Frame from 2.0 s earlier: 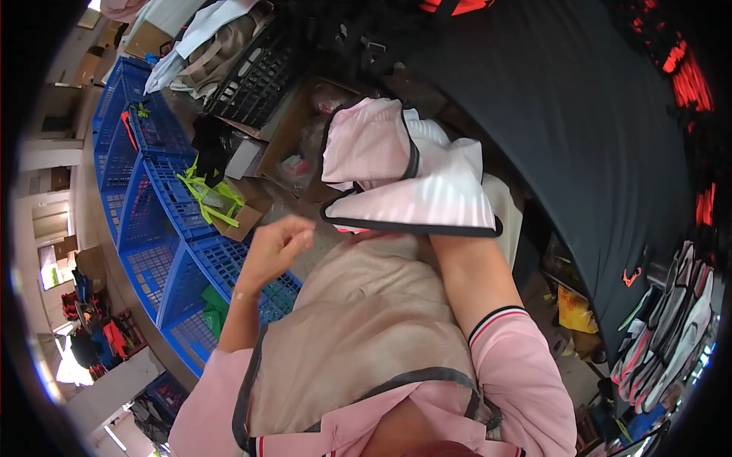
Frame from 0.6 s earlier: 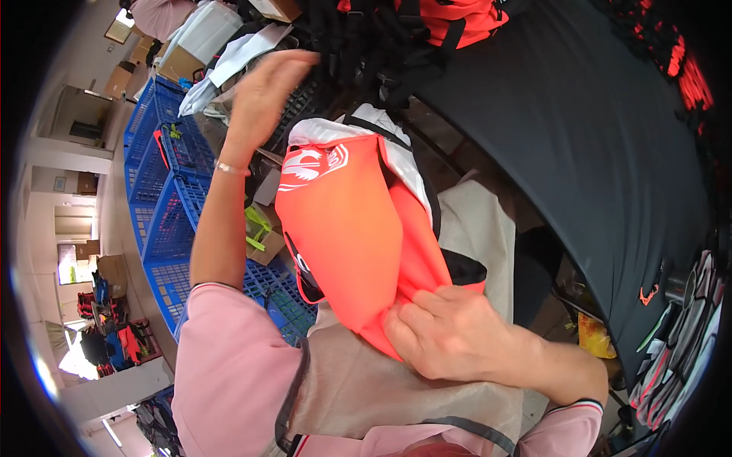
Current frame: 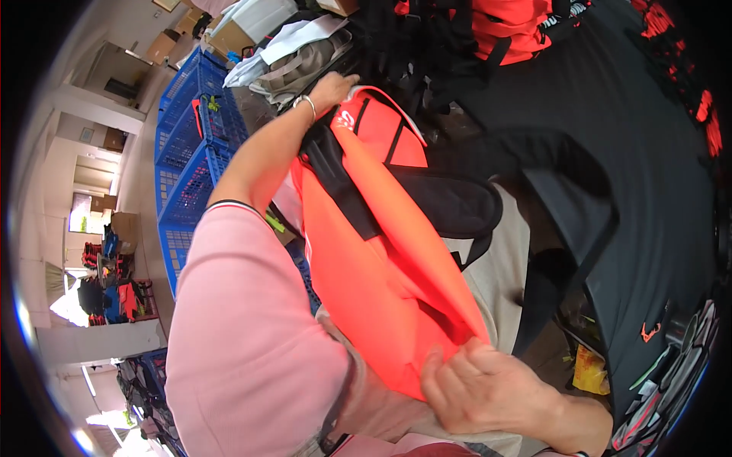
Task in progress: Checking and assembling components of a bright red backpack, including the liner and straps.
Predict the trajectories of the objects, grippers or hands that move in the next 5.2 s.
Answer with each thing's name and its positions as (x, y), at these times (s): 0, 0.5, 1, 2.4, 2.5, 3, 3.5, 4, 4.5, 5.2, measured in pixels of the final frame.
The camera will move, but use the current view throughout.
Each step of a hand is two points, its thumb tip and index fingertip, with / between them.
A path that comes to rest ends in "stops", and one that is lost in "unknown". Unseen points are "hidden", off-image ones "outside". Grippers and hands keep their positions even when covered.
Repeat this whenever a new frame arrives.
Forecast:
bright red backpack with white lining: (383, 240) (413, 222) (420, 213) (525, 238) (526, 241) (506, 228) (518, 249) (509, 242) (517, 261) (560, 284)
left hand: (362, 87)/(352, 90) (309, 152)/(320, 162) (326, 115)/(320, 115) (619, 202)/(616, 197) (620, 200)/(621, 193) (567, 178)/(576, 176) (581, 197)/(590, 191) (582, 196)/(593, 190) (598, 235)/(612, 226) (609, 278)/(635, 295)
right hand: (454, 378)/(441, 364) (484, 326)/(476, 311) (500, 346)/(497, 313) (576, 246)/(608, 240) (581, 247)/(605, 241) (549, 290)/(563, 287) (582, 289)/(596, 285) (485, 369)/(490, 365) (574, 294)/(574, 293) (594, 342)/(582, 364)

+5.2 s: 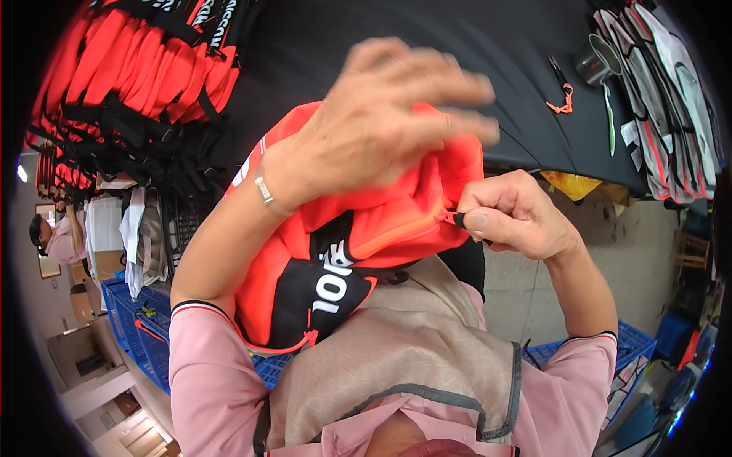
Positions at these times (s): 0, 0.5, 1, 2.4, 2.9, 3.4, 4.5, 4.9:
bright red backpack with white lining: (349, 223) (345, 227) (342, 220) (263, 191) (244, 194) (347, 233) (443, 130) (398, 175)
left hand: (420, 141)/(466, 119) (443, 182)/(450, 182) (420, 141)/(425, 145) (66, 171)/(65, 154) (71, 253)/(64, 240) (314, 21)/outside outside (322, 63)/(344, 60)
right hand: (460, 218)/(485, 240) (466, 226)/(475, 250) (404, 250)/(432, 242) (466, 130)/(483, 130) (377, 61)/(398, 47) outside (449, 8)/outside (380, 16)/(397, 4)

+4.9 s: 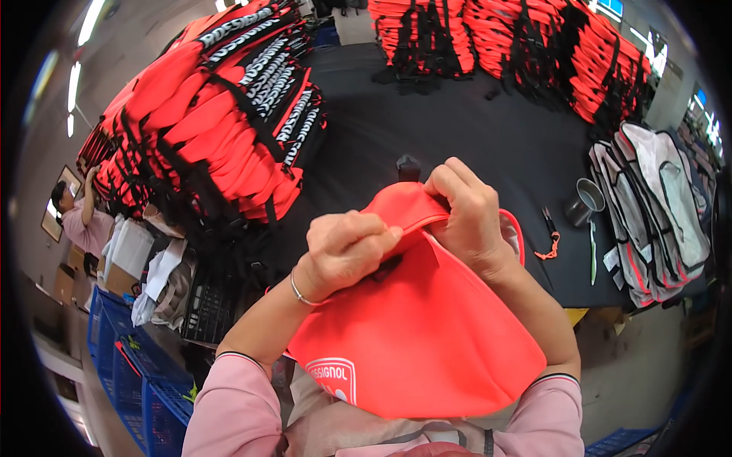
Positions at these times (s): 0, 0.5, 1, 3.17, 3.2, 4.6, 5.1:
bright red backpack with white lining: (414, 308) (386, 288) (333, 254) (336, 313) (338, 314) (372, 257) (362, 276)
left hand: (381, 229)/(397, 236) (295, 164)/(301, 149) (361, 171)/(433, 109) (382, 263)/(390, 262) (381, 261)/(388, 260) (375, 224)/(356, 164) (351, 314)/(367, 273)
right hand: (421, 204)/(432, 198) (381, 167)/(382, 165) (408, 211)/(407, 211) (415, 237)/(419, 264) (410, 242)/(423, 270) (394, 239)/(390, 222) (409, 227)/(367, 257)

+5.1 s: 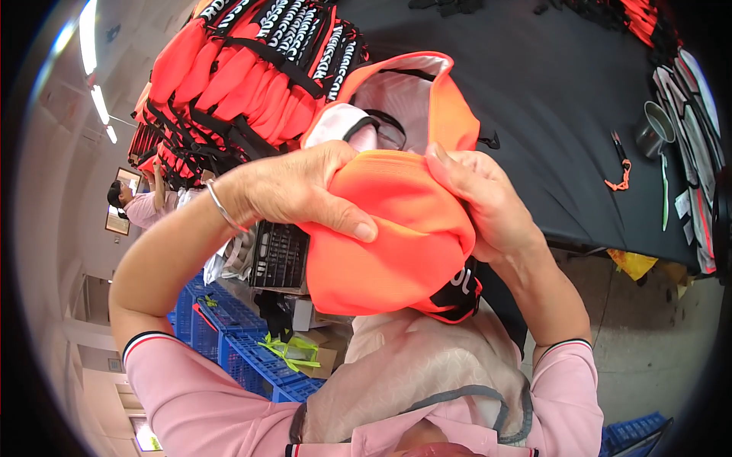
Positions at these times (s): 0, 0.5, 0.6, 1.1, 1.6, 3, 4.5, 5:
bright red backpack with white lining: (391, 200) (419, 227) (424, 235) (438, 212) (462, 182) (367, 194) (372, 207) (379, 212)
left hand: (379, 243)/(405, 197) (366, 299)/(416, 244) (374, 308)/(422, 261) (420, 258)/(450, 222) (369, 80)/(396, 72) (306, 77)/(350, 79) (289, 118)/(316, 69) (372, 159)/(363, 144)
right hand: (437, 138)/(394, 177) (375, 167)/(417, 218) (361, 164)/(409, 218) (392, 123)/(409, 177) (666, 100)/(642, 153) (353, 57)/(380, 86) (367, 105)/(381, 83) (380, 119)/(406, 112)

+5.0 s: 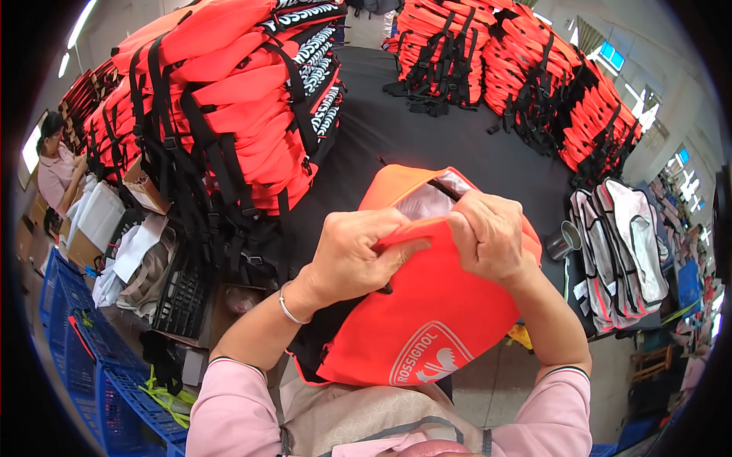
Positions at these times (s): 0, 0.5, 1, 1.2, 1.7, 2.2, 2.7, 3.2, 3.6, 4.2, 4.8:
bright red backpack with white lining: (417, 291) (391, 252) (429, 218) (407, 233) (409, 244) (420, 249) (401, 257) (408, 261) (435, 272) (464, 245) (451, 241)
left hand: (420, 246)/(418, 232) (299, 160)/(308, 160) (295, 84)/(298, 90) (337, 97)/(330, 79) (422, 346)/(453, 312) (325, 414)/(368, 415) (420, 358)/(444, 347) (444, 354)/(447, 339) (428, 352)/(421, 327) (461, 204)/(476, 201) (442, 211)/(451, 183)
right hand: (438, 216)/(461, 219) (491, 206)/(489, 175) (519, 117)/(547, 147) (466, 110)/(483, 117) (452, 138)/(467, 144) (461, 102)/(476, 115) (416, 235)/(422, 212) (460, 331)/(463, 328) (453, 355)/(445, 331) (506, 219)/(520, 220) (524, 206)/(538, 206)

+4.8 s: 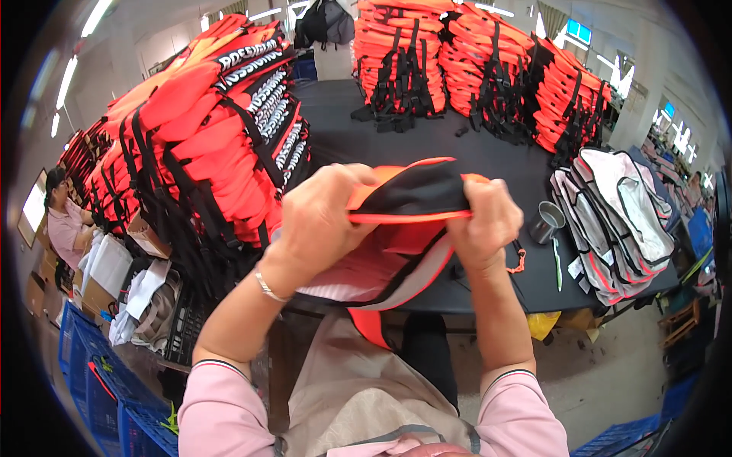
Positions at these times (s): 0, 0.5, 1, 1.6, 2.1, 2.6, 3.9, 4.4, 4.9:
bright red backpack with white lining: (383, 234) (415, 256) (416, 265) (411, 266) (388, 236) (392, 230) (459, 223) (385, 278) (377, 277)
left hand: (374, 210)/(365, 182) (367, 342)/(372, 325) (363, 345)/(366, 326) (409, 274)/(406, 252) (339, 153)/(339, 141) (336, 191)/(329, 190) (341, 255)/(340, 233) (303, 265)/(313, 278) unknown
right hand: (456, 189)/(467, 184) (490, 336)/(489, 272) (397, 349)/(404, 325) (441, 269)/(441, 234) (409, 171)/(419, 171) (458, 185)/(462, 198) (536, 15)/(540, 7) (413, 144)/(402, 122) (451, 255)/(463, 258)

